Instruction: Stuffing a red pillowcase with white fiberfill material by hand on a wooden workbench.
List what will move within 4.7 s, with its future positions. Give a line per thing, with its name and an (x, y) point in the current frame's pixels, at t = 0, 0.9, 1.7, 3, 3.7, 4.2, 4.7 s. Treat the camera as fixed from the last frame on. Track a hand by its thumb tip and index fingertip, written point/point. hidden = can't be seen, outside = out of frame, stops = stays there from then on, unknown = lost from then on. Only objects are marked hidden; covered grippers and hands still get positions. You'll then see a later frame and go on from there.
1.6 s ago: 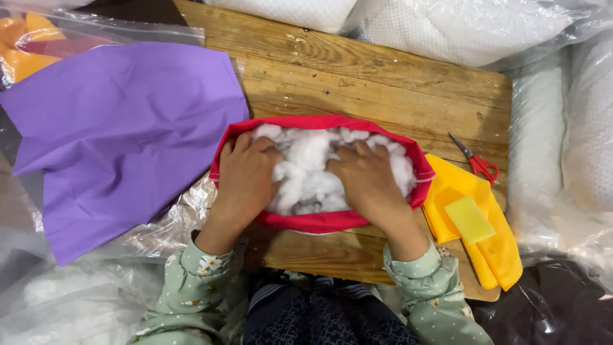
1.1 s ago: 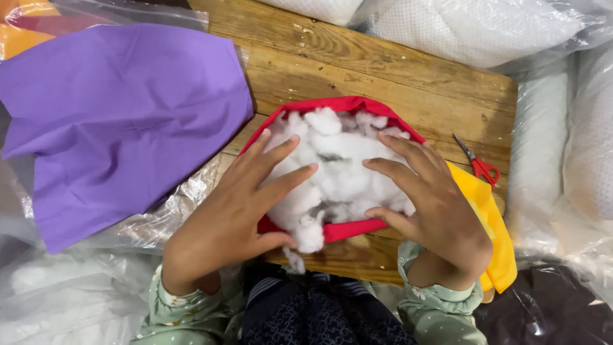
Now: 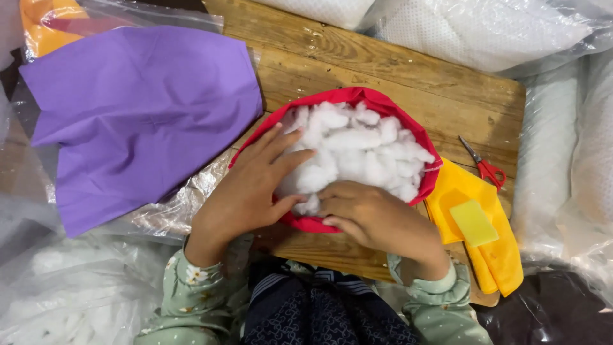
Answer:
red pillowcase: (337, 159) (329, 166) (331, 155) (332, 166) (332, 173) stops
handful of white fiberfill: hidden hidden hidden hidden hidden (113, 332) outside
left hand: (301, 201)/(313, 155) (313, 197)/(318, 162) (317, 160)/(318, 132) (322, 175)/(322, 143) (113, 323)/(91, 322) outside outside
right hand: (319, 218)/(317, 219) (363, 190)/(352, 175) (324, 170)/(330, 139) (342, 160)/(338, 137) outside (144, 308)/(125, 303) outside

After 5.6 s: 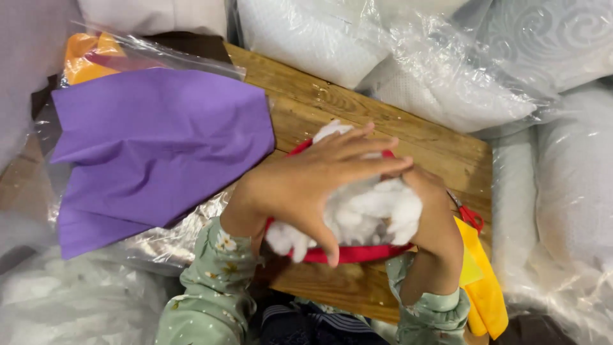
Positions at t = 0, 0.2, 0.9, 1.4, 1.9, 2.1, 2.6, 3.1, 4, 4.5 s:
handful of white fiberfill: (359, 206) (349, 197) (374, 197) (345, 188) (372, 184) (359, 189) (354, 208) (361, 198) (356, 192) (374, 204)
left hand: (334, 268)/(406, 162) (338, 230)/(378, 133) (331, 213)/(368, 160) (324, 161)/(326, 167) (328, 204)/(364, 127) (323, 205)/(349, 165) (347, 200)/(352, 176) (351, 169)/(349, 136) (336, 168)/(335, 148) (377, 258)/(367, 165)
right hand: (376, 202)/(380, 179) (385, 206)/(359, 165) (389, 200)/(388, 168) (397, 205)/(364, 178) (384, 241)/(418, 168) (409, 214)/(407, 195) (371, 214)/(368, 181) (388, 206)/(397, 186) (411, 206)/(392, 193) (383, 228)/(381, 177)

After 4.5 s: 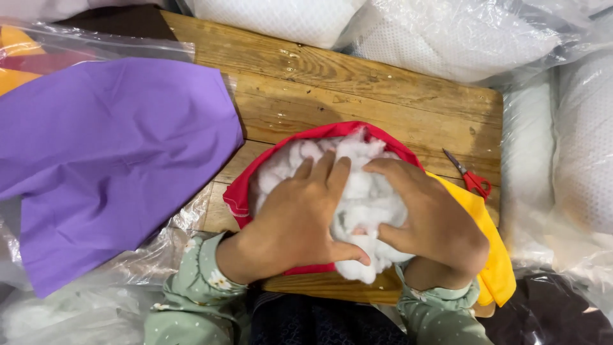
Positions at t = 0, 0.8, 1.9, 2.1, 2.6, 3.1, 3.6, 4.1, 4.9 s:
left hand: (367, 267)/(346, 159) (315, 208)/(316, 144) (278, 178)/(288, 137) (305, 222)/(324, 175) (297, 158)/(295, 153) (295, 206)/(309, 149) (296, 185)/(304, 178) (248, 166)/(241, 160) (245, 182)/(249, 172)
right hand: (373, 228)/(366, 169) (388, 214)/(381, 156) (369, 224)/(367, 180) (386, 212)/(390, 175) (355, 181)/(341, 154) (381, 216)/(391, 167) (330, 223)/(332, 160) (345, 190)/(344, 182) (284, 259)/(268, 184)

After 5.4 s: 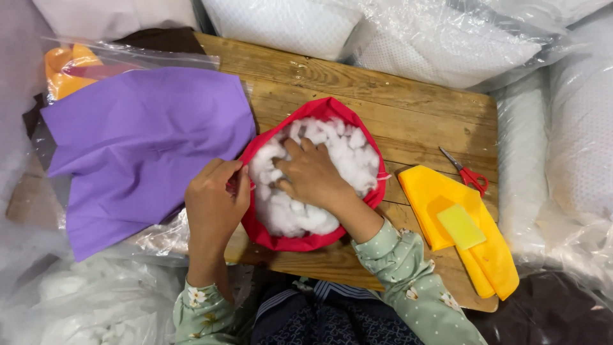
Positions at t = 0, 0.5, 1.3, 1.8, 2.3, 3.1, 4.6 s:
red pillowcase: (311, 175) (310, 184) (318, 182) (317, 182) (328, 179) (335, 162) (341, 193)
left hand: (245, 169)/(241, 168) (224, 183)/(218, 179) (249, 186)/(246, 183) (203, 171)/(198, 173) (232, 165)/(233, 168) (257, 183)/(250, 157) (270, 179)/(266, 177)
right hand: (280, 185)/(280, 171) (418, 169)/(424, 151) (405, 181)/(398, 170) (440, 184)/(434, 175) (436, 187)/(429, 176) (407, 184)/(402, 176) (425, 224)/(418, 211)

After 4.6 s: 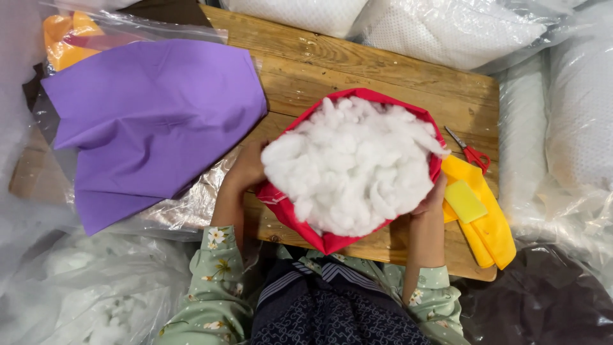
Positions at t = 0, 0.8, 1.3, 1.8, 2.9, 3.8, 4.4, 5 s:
red pillowcase: (350, 171) (354, 180) (348, 184) (338, 178) (319, 174) (331, 168) (333, 174) (323, 166)
left hand: (279, 156)/(275, 155) (296, 153)/(301, 140) (310, 131)/(303, 126) (297, 118)/(293, 131) (255, 183)/(267, 156) (274, 178)/(271, 160) (284, 169)/(284, 148) (301, 191)/(301, 140)
right hand: (430, 201)/(422, 190) (403, 172)/(399, 150) (399, 157)/(396, 127) (387, 175)/(384, 137) (371, 197)/(367, 177) (357, 210)/(368, 173) (304, 202)/(307, 143) (296, 182)/(312, 186)

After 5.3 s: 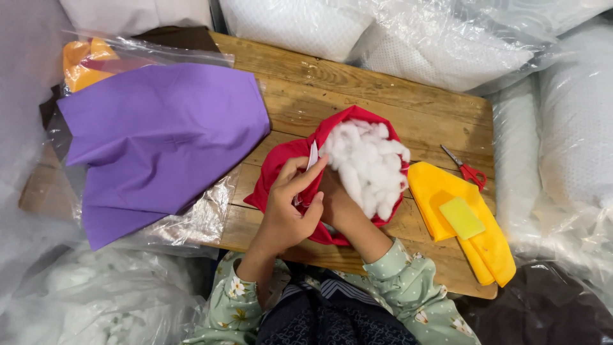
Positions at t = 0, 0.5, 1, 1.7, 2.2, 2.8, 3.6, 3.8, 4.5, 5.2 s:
red pillowcase: (328, 177) (334, 176) (318, 177) (308, 183) (309, 182) (307, 182) (318, 182) (320, 182) (334, 171) (322, 166)
left hand: (319, 196)/(326, 156) (290, 176)/(283, 148) (380, 209)/(374, 157) (358, 220)/(354, 177) (345, 218)/(351, 189) (349, 197)/(348, 170) (360, 201)/(363, 163) (332, 200)/(331, 172) (297, 189)/(305, 138) (284, 136)/(303, 113)
right hand: (299, 189)/(302, 186) (320, 211)/(299, 197) (395, 177)/(388, 167) (369, 184)/(369, 175) (358, 170)/(357, 171) (383, 181)/(386, 172) (402, 198)/(411, 191) (408, 202)/(428, 194) (355, 200)/(343, 143) (336, 195)/(318, 154)

